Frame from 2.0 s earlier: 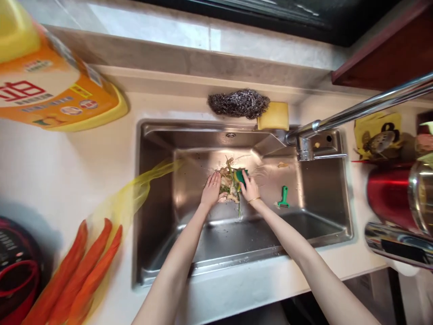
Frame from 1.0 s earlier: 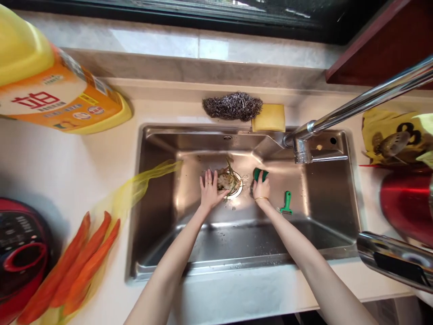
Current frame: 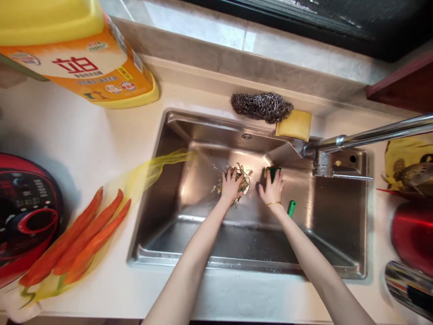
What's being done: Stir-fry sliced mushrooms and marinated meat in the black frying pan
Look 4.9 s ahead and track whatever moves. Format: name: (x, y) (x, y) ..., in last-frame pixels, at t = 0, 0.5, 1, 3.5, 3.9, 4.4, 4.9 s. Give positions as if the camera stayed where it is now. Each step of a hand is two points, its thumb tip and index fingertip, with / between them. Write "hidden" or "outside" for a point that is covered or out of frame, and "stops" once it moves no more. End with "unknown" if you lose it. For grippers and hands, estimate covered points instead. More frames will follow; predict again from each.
pile of vegetable peels: (236, 182) (229, 185) (227, 188) hidden outside hidden hidden
left hand: (243, 193)/(244, 175) (220, 182)/(217, 170) (173, 263)/(178, 241) outside outside outside (179, 279)/(189, 264)
right hand: (260, 185)/(266, 171) (228, 195)/(234, 174) (230, 199)/(235, 173) unknown

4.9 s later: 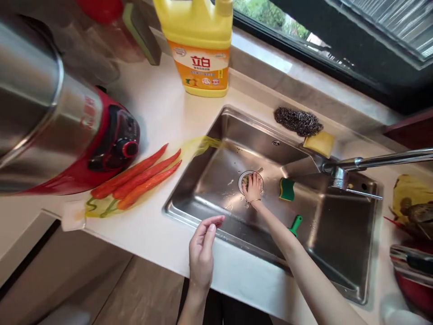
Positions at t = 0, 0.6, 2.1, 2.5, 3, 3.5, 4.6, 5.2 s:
round metal sink strainer: (250, 184) (250, 184) (250, 184) (250, 184) (250, 184) (250, 183) (259, 192) (235, 199)
left hand: (214, 226)/(219, 220) (232, 200)/(236, 198) (223, 195)/(228, 194) (228, 192)/(232, 191) (231, 194)/(235, 193) (239, 198)/(242, 197) (252, 193)/(253, 184) (215, 204)/(225, 203)
right hand: (244, 184)/(249, 175) (249, 187)/(248, 181) (229, 156)/(233, 146) (254, 195)/(264, 183) (243, 206)/(236, 198) (251, 180)/(252, 181) (261, 195)/(259, 193) (240, 217)/(245, 211)

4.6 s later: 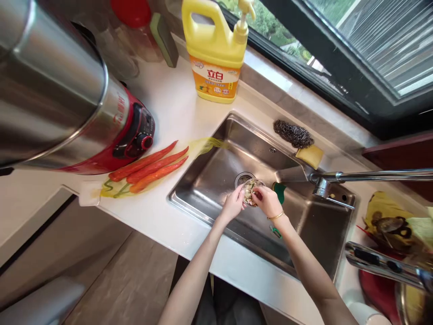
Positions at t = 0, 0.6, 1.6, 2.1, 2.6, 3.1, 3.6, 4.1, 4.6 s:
round metal sink strainer: (252, 191) (219, 205) outside outside outside outside outside (245, 188) (246, 183)
left hand: (245, 191)/(247, 185) (214, 196)/(222, 197) outside outside outside outside outside (193, 241)/(208, 226) (239, 198)/(240, 196)
right hand: (253, 194)/(252, 193) (234, 209)/(238, 205) outside outside outside outside outside (251, 199)/(248, 197) (243, 197)/(243, 189)

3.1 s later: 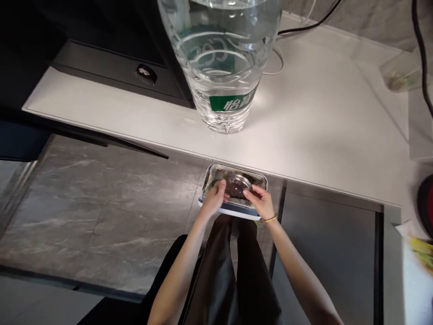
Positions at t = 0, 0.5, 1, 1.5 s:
round metal sink strainer: (237, 186) (356, 281) outside (390, 314)
left hand: (225, 181)/(228, 185) (343, 247)/(340, 238) outside outside
right hand: (244, 194)/(244, 190) (354, 310)/(364, 311) outside (381, 322)/(380, 312)

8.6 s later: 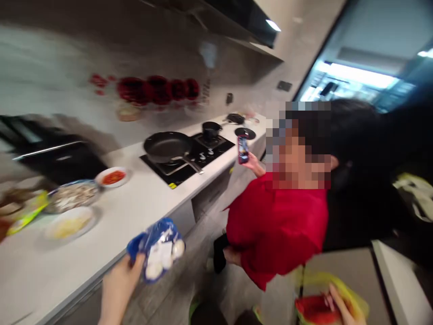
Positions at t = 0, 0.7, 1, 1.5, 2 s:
red peppers in yellow mesh bag: (325, 304) (403, 259) (359, 198) (338, 154) (318, 130)
blue tray of white mushrooms: (158, 250) (372, 250) (344, 189) (332, 149) (315, 125)
left hand: (145, 254)/(139, 265) (351, 234)/(351, 241) (333, 174)/(328, 182) (328, 136)/(325, 140) (298, 122)/(297, 125)
right hand: (310, 247)/(309, 256) (379, 235)/(369, 232) (352, 180)/(347, 180) (340, 145)/(339, 148) (320, 121)/(320, 123)

